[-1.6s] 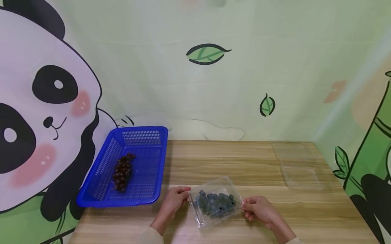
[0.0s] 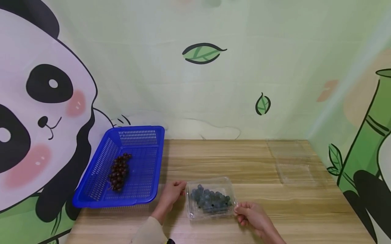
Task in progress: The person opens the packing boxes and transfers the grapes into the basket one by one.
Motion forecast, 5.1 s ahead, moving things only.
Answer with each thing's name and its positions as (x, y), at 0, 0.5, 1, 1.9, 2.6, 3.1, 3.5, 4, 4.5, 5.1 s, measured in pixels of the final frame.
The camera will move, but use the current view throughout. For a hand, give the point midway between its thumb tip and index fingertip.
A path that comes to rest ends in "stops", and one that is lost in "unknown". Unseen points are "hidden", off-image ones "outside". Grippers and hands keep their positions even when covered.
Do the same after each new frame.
left hand: (185, 179) (186, 178) (187, 176) (184, 181) (182, 194) (186, 201) stops

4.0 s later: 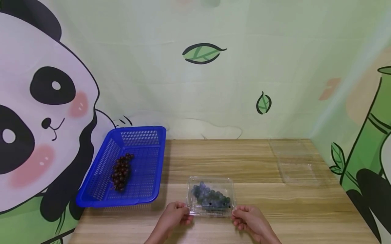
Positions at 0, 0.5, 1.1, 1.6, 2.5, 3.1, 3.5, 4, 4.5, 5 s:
right hand: (226, 206) (229, 202) (226, 197) (219, 196) (197, 195) (189, 196) (188, 199) (187, 199) stops

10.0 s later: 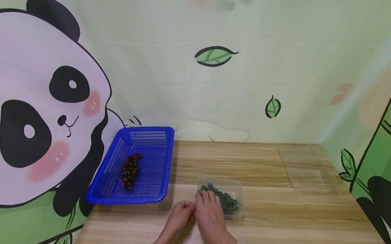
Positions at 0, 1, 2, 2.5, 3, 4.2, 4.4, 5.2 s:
right hand: (196, 195) (208, 192) (221, 192) (223, 194) (224, 196) (229, 194) (230, 193) (234, 177)

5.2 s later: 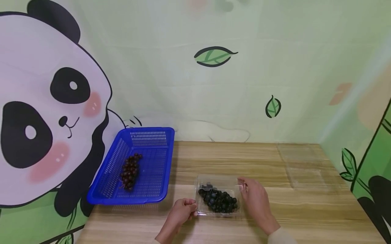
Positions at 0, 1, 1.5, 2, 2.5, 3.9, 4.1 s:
right hand: (234, 177) (232, 169) stops

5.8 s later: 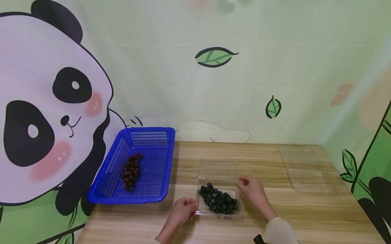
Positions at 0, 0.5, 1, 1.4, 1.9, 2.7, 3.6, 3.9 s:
left hand: (196, 198) (196, 198) (196, 198) (196, 197) (196, 197) (195, 194) (207, 192) (214, 191)
right hand: (233, 176) (235, 181) (235, 185) (235, 189) stops

